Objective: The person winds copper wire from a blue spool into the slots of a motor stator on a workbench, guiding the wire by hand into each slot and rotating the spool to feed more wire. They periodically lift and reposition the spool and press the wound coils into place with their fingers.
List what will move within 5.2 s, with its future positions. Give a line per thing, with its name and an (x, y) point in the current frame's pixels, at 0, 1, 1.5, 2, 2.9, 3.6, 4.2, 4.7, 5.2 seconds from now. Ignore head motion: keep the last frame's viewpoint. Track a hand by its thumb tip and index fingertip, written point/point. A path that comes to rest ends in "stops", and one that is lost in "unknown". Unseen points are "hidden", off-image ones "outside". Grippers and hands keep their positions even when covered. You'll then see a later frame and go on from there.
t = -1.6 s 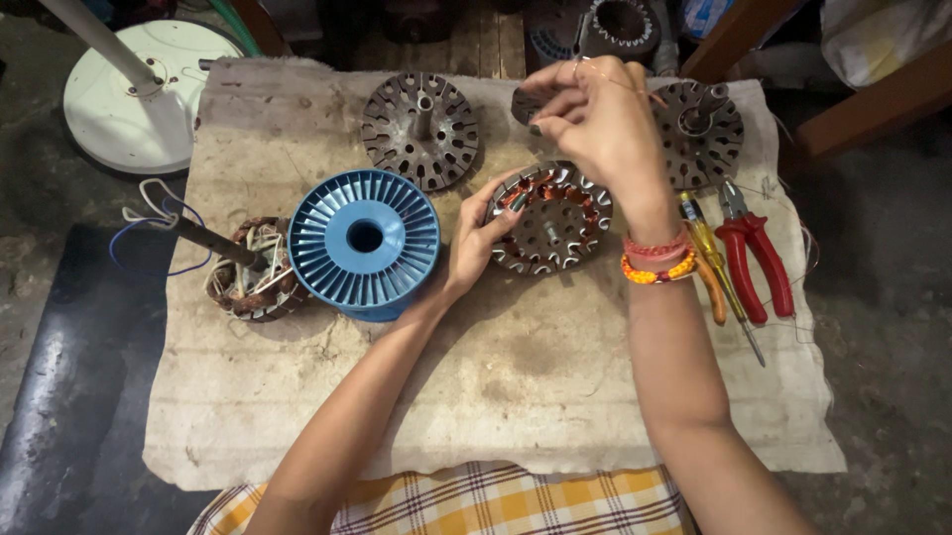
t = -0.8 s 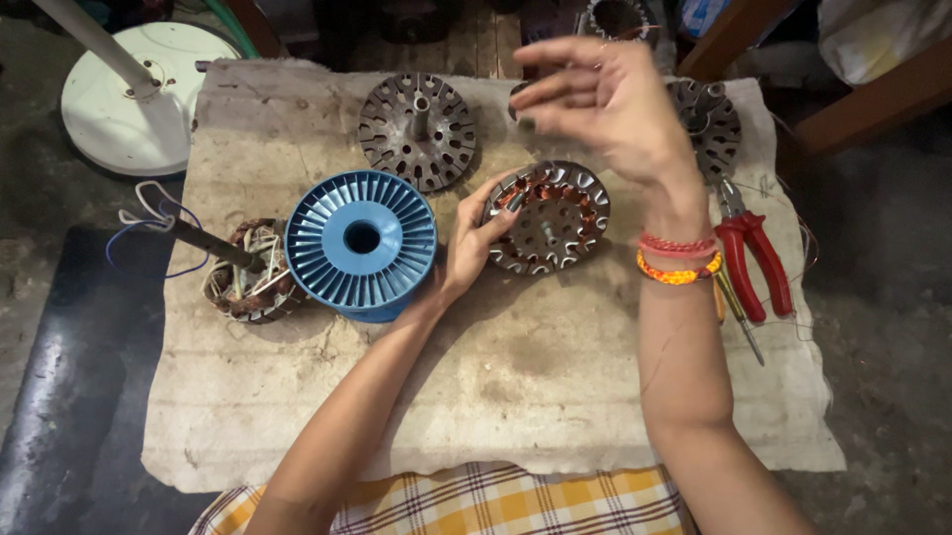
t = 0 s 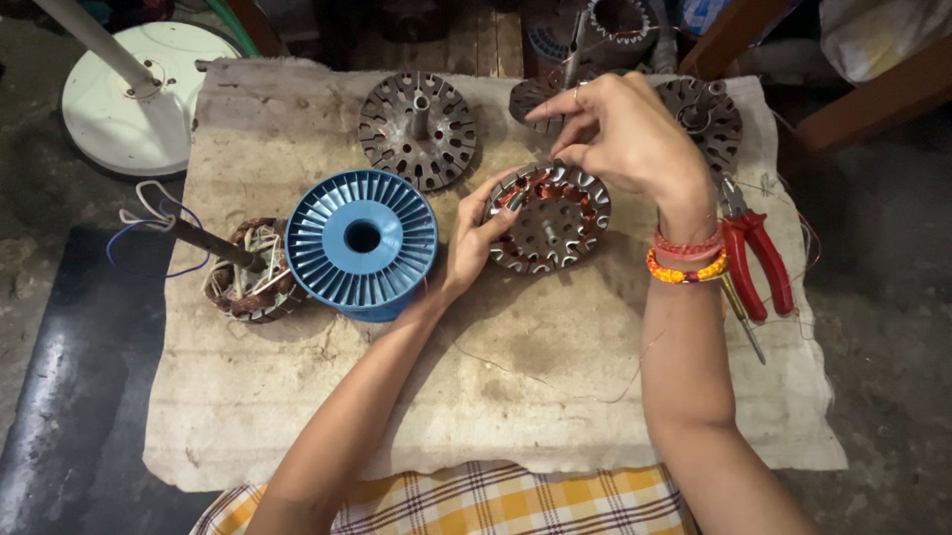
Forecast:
thin copper wire: (552, 159) (532, 131) (502, 152) (532, 137) (564, 171) (554, 166) (529, 146) (520, 140) (564, 123)
right hand: (568, 155)/(534, 108) (543, 112)/(512, 72) (511, 137)/(475, 99) (543, 125)/(512, 78) (587, 188)/(543, 107) (569, 163)/(534, 122) (537, 120)/(515, 93) (528, 105)/(515, 77) (577, 95)/(577, 40)

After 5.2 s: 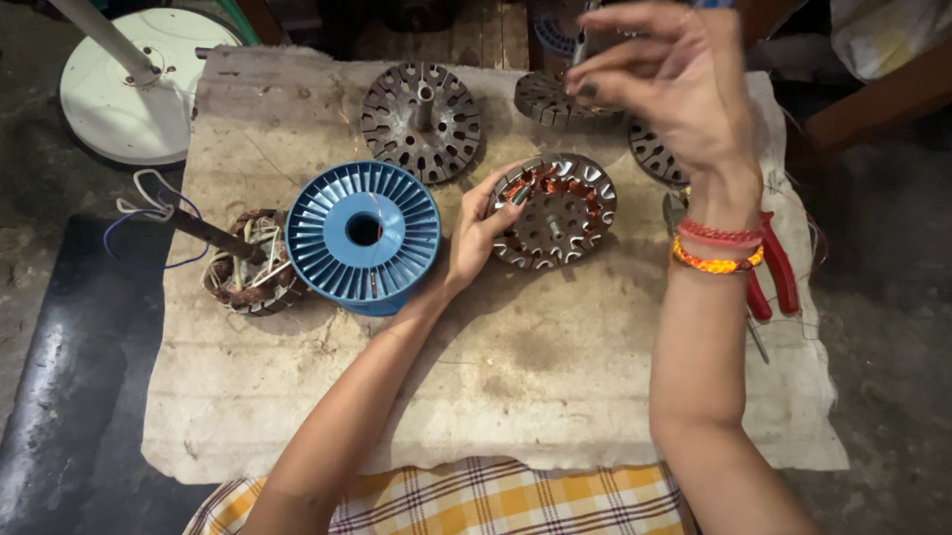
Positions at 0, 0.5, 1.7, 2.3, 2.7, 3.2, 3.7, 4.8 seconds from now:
thin copper wire: (567, 113) (561, 158) (534, 108) (517, 155) (528, 136) (567, 116) (556, 145) (579, 116)
right hand: (580, 84)/(580, 27) (573, 151)/(542, 98) (539, 79)/(540, 14) (529, 148)/(505, 97) (535, 116)/(511, 71) (586, 75)/(580, 29) (563, 137)/(542, 83) (597, 87)/(592, 20)

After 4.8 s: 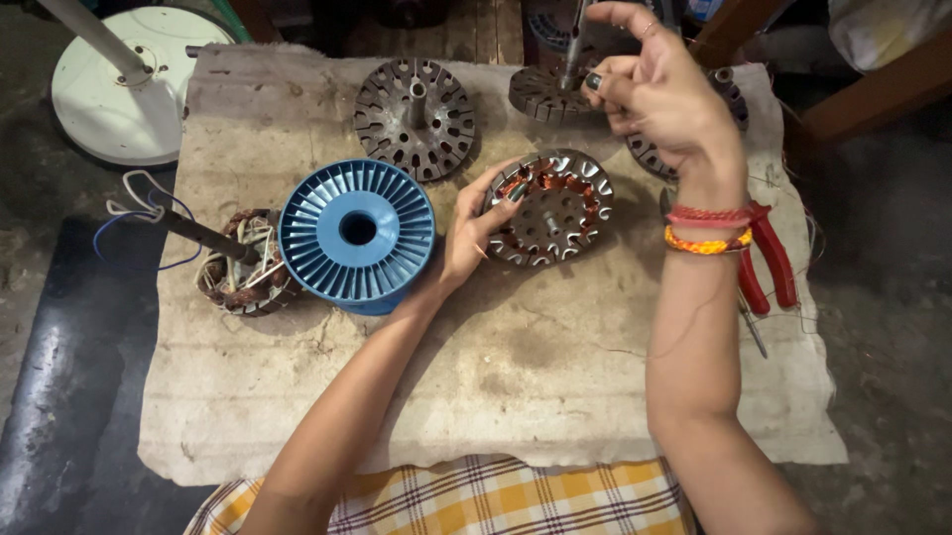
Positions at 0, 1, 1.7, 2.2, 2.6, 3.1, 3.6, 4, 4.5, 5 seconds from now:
thin copper wire: (576, 110) (563, 150) (515, 128) (567, 90) (539, 145) (550, 148) (555, 139) (526, 120) (579, 92) (588, 98)
right hand: (593, 80)/(588, 12) (572, 144)/(534, 64) (519, 105)/(508, 46) (580, 40)/outside (552, 135)/(562, 29) (567, 151)/(532, 61) (567, 129)/(538, 57) (535, 100)/(518, 30) (612, 34)/outside (616, 84)/(610, 57)

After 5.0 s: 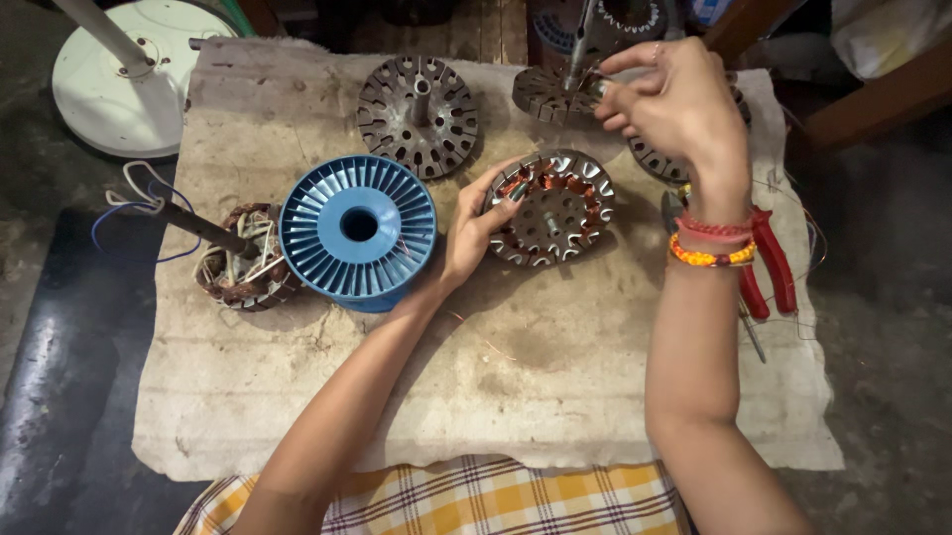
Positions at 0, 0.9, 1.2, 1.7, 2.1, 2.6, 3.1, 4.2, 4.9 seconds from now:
thin copper wire: (586, 101) (552, 148) (536, 139) (505, 147) (536, 128) (615, 122) (602, 105) (560, 160) (495, 216)
right hand: (614, 87)/(608, 60) (562, 136)/(538, 85) (541, 119)/(521, 80) (514, 132)/(483, 92) (548, 107)/(521, 64) (652, 76)/(660, 15) (615, 61)/(650, 9) (575, 147)/(535, 84) (545, 119)/(503, 66)

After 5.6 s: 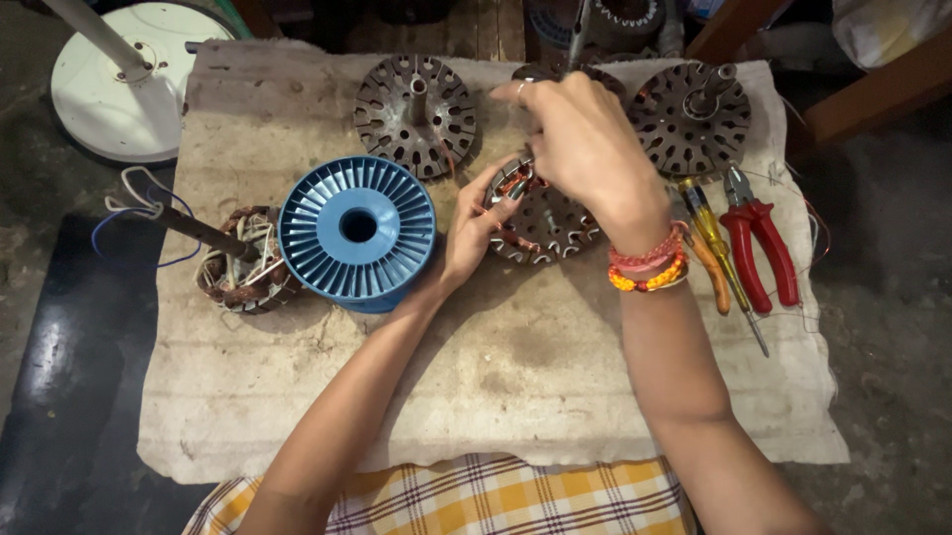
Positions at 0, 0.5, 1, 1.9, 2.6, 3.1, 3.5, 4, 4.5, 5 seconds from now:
thin copper wire: (521, 160) (517, 170) (595, 189) (536, 231) (505, 262) (531, 235) (534, 217) (531, 229) (599, 218) (632, 220)
right hand: (548, 133)/(500, 83) (535, 158)/(477, 104) (650, 135)/(618, 83) (581, 151)/(535, 87) (584, 147)/(558, 78) (586, 132)/(544, 84) (573, 116)/(540, 62) (529, 113)/(494, 60) (617, 106)/(574, 47) (687, 108)/(670, 48)

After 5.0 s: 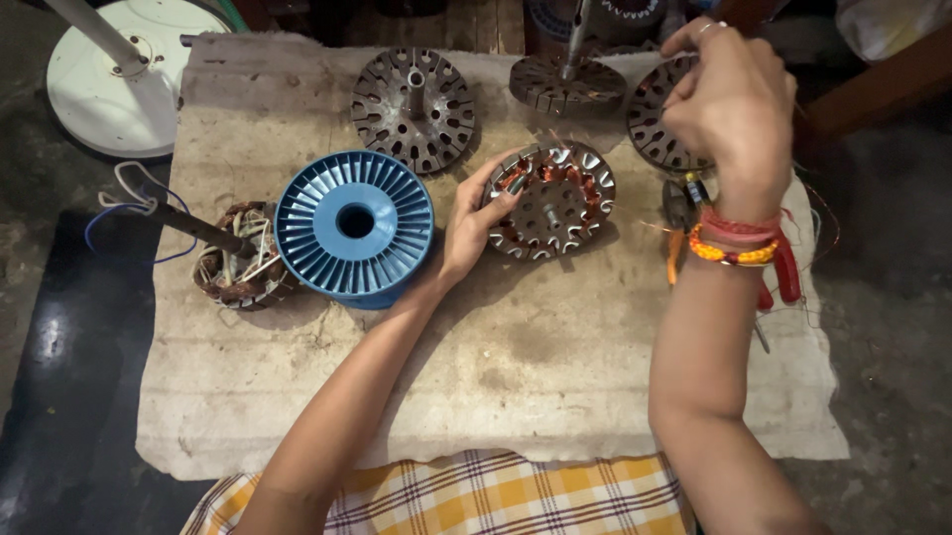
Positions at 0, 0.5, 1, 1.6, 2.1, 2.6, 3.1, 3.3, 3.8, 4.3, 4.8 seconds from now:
thin copper wire: (632, 215) (572, 240) (572, 239) (557, 225) (564, 194) (605, 198) (589, 205) (598, 197) (596, 197) (571, 178) (546, 142)
right hand: (687, 103)/(671, 42) (580, 142)/(536, 70) (577, 137)/(540, 82) (584, 117)/(536, 72) (527, 122)/(481, 79) (616, 107)/(577, 53) (659, 92)/(636, 32) (579, 126)/(546, 59) (583, 132)/(539, 82) (564, 108)/(525, 69) (535, 99)/(504, 58)

